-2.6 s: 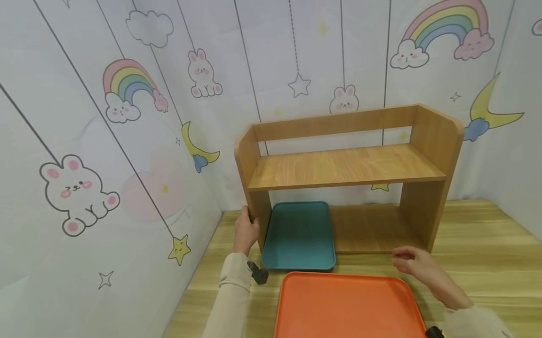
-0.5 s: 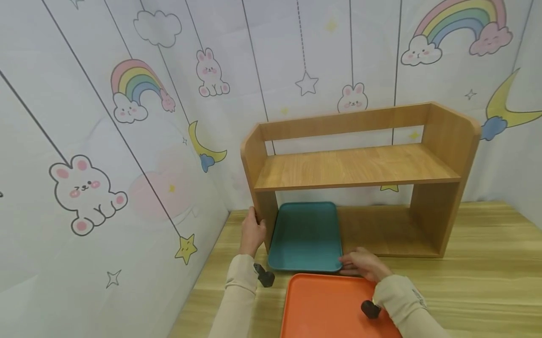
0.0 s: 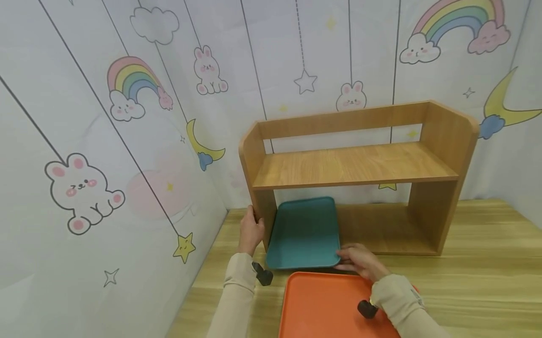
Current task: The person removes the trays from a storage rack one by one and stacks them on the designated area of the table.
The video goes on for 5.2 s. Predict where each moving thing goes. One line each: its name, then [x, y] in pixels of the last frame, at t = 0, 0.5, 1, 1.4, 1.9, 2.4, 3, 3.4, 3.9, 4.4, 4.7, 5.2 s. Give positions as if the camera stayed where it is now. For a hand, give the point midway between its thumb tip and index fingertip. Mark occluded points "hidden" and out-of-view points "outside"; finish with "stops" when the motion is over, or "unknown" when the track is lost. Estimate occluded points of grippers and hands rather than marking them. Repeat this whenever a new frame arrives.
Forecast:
teal tray: [303, 233] [303, 232] [304, 232] [308, 234] [314, 230] [319, 231] [327, 231] [329, 234] [331, 237] [336, 245] [337, 250] [340, 256]
right hand: [333, 249] [332, 248] [334, 245] [341, 244] [348, 241] [354, 243] [365, 242] [369, 243] [374, 244] [382, 247] [385, 250] [392, 251]

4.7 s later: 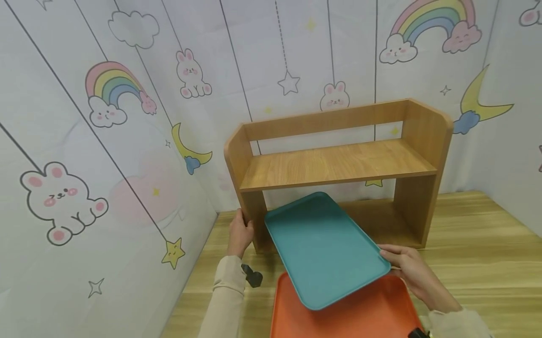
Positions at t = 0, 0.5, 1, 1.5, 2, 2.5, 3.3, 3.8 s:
teal tray: [324, 248] [327, 253] [332, 266] [336, 274] [340, 283] [346, 294] [347, 305] [347, 307]
right hand: [370, 245] [377, 246] [382, 250] [384, 253] [386, 259] [388, 263] [380, 267] [373, 267]

